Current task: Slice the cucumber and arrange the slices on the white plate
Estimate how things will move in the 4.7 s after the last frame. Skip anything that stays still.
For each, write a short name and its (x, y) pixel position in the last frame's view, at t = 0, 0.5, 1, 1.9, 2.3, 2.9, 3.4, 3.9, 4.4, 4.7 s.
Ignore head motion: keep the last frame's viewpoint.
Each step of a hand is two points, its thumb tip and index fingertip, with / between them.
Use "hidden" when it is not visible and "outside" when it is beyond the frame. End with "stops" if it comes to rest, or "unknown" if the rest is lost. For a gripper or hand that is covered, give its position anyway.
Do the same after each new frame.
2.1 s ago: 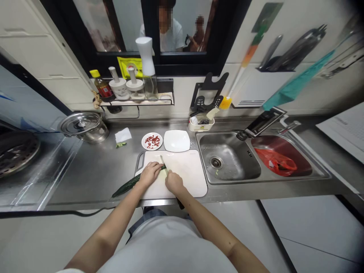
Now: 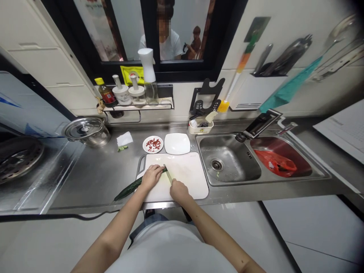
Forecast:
kitchen knife: (170, 178) (172, 181) (174, 185) (181, 177) (181, 177) (184, 173) (182, 175) (182, 174) (182, 173) (177, 172)
cucumber slice: hidden hidden hidden (171, 164) (168, 164) (149, 157) stops
left hand: (162, 171)/(165, 168) (162, 171)/(165, 168) (162, 171)/(165, 168) (166, 166)/(165, 159) (168, 165)/(167, 163) (149, 157)/(148, 156) (148, 158)/(148, 154) (148, 157)/(149, 158) (150, 164)/(150, 163) (158, 168)/(158, 166)
right hand: (174, 186)/(172, 184) (176, 190)/(174, 190) (180, 191)/(178, 191) (186, 183)/(185, 175) (185, 183)/(183, 175) (189, 181)/(188, 177) (188, 182)/(186, 179) (187, 182)/(186, 179) (186, 179)/(184, 177) (180, 176)/(178, 177)

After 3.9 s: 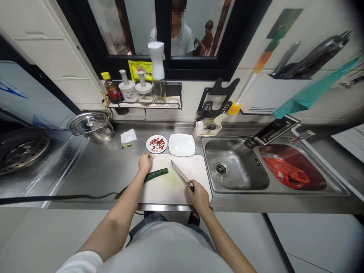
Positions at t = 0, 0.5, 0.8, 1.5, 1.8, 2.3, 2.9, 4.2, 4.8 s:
kitchen knife: (185, 178) (185, 177) (179, 175) (172, 173) (171, 174) stops
long green cucumber: (145, 178) (145, 178) (138, 184) (139, 185) stops
left hand: (151, 157)/(151, 157) (152, 164)/(152, 163) (160, 169)/(161, 167) (165, 172)/(168, 170) stops
right hand: (190, 186)/(189, 183) (189, 184)/(187, 181) (183, 179)/(181, 180) (175, 179)/(174, 179) (175, 180)/(174, 179) (176, 185)/(174, 184) (177, 188)/(175, 187) (174, 184)/(172, 182) (173, 185)/(172, 183)

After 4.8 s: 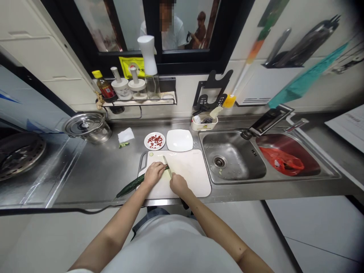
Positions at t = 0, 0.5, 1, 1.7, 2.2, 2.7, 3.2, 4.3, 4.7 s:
kitchen knife: (170, 172) (171, 174) (171, 174) (169, 171) (171, 174) (168, 167) (167, 167) (177, 177) (181, 173)
left hand: (165, 168)/(167, 167) (165, 168)/(167, 166) (165, 168)/(167, 166) (165, 168)/(167, 166) (165, 168)/(167, 166) (165, 168)/(167, 166) (165, 168)/(168, 166) (164, 167)/(166, 165) (158, 161)/(159, 158)
right hand: (173, 179)/(172, 178) (175, 182)/(173, 181) (175, 182)/(173, 181) (173, 178)/(172, 177) (175, 182)/(174, 181) (171, 174)/(170, 173) (171, 174)/(170, 172) (182, 184)/(180, 182) (188, 179)/(185, 170)

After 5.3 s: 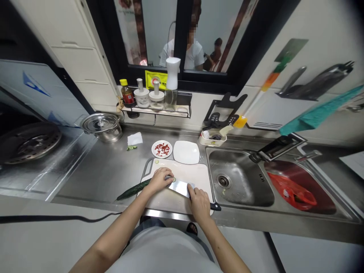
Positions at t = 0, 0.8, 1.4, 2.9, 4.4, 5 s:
kitchen knife: (185, 190) (187, 185) (187, 185) (186, 180) (174, 185) (174, 187)
cucumber slice: (173, 179) (157, 163) stops
left hand: (173, 179)/(174, 178) (157, 164)/(156, 164) (157, 162)/(157, 160) (160, 171)/(161, 170) (168, 178)/(170, 176) (168, 178)/(170, 176)
right hand: (193, 196)/(189, 185) (195, 194)/(194, 184) (194, 194)/(192, 185) (189, 187)/(186, 186) (179, 194)/(177, 192) (179, 196)/(177, 195)

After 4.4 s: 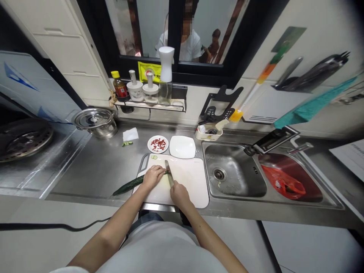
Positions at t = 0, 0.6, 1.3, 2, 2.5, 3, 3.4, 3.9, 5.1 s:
kitchen knife: (171, 179) (171, 181) (170, 180) (168, 175) (169, 179) (169, 178) (168, 174) (169, 178) (175, 192)
right hand: (175, 187)/(173, 186) (175, 189)/(173, 188) (174, 188)/(172, 187) (171, 182)/(170, 180) (173, 188)/(171, 187) (173, 186)/(171, 185) (171, 181)/(170, 179) (173, 186)/(171, 184) (183, 203)/(179, 201)

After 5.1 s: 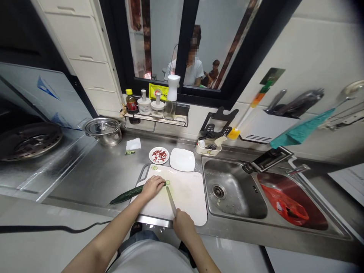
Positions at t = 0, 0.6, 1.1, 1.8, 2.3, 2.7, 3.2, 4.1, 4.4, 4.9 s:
kitchen knife: (173, 206) (191, 201) (189, 200) (189, 198) (189, 198) (188, 199) (184, 196) (170, 190) stops
cucumber slice: (168, 183) (167, 178) (168, 177) (156, 167) stops
left hand: (164, 183)/(165, 183) (169, 180)/(167, 180) (168, 178)/(168, 180) (155, 168)/(154, 167) (156, 169)/(155, 169) (156, 169)/(155, 168) (156, 176)/(156, 176) (163, 183)/(165, 182) stops
right hand: (180, 218)/(175, 216) (195, 209)/(192, 209) (193, 207)/(190, 209) (192, 205)/(188, 206) (192, 205)/(189, 206) (191, 205)/(188, 206) (187, 203)/(184, 203) (174, 196)/(172, 195) stops

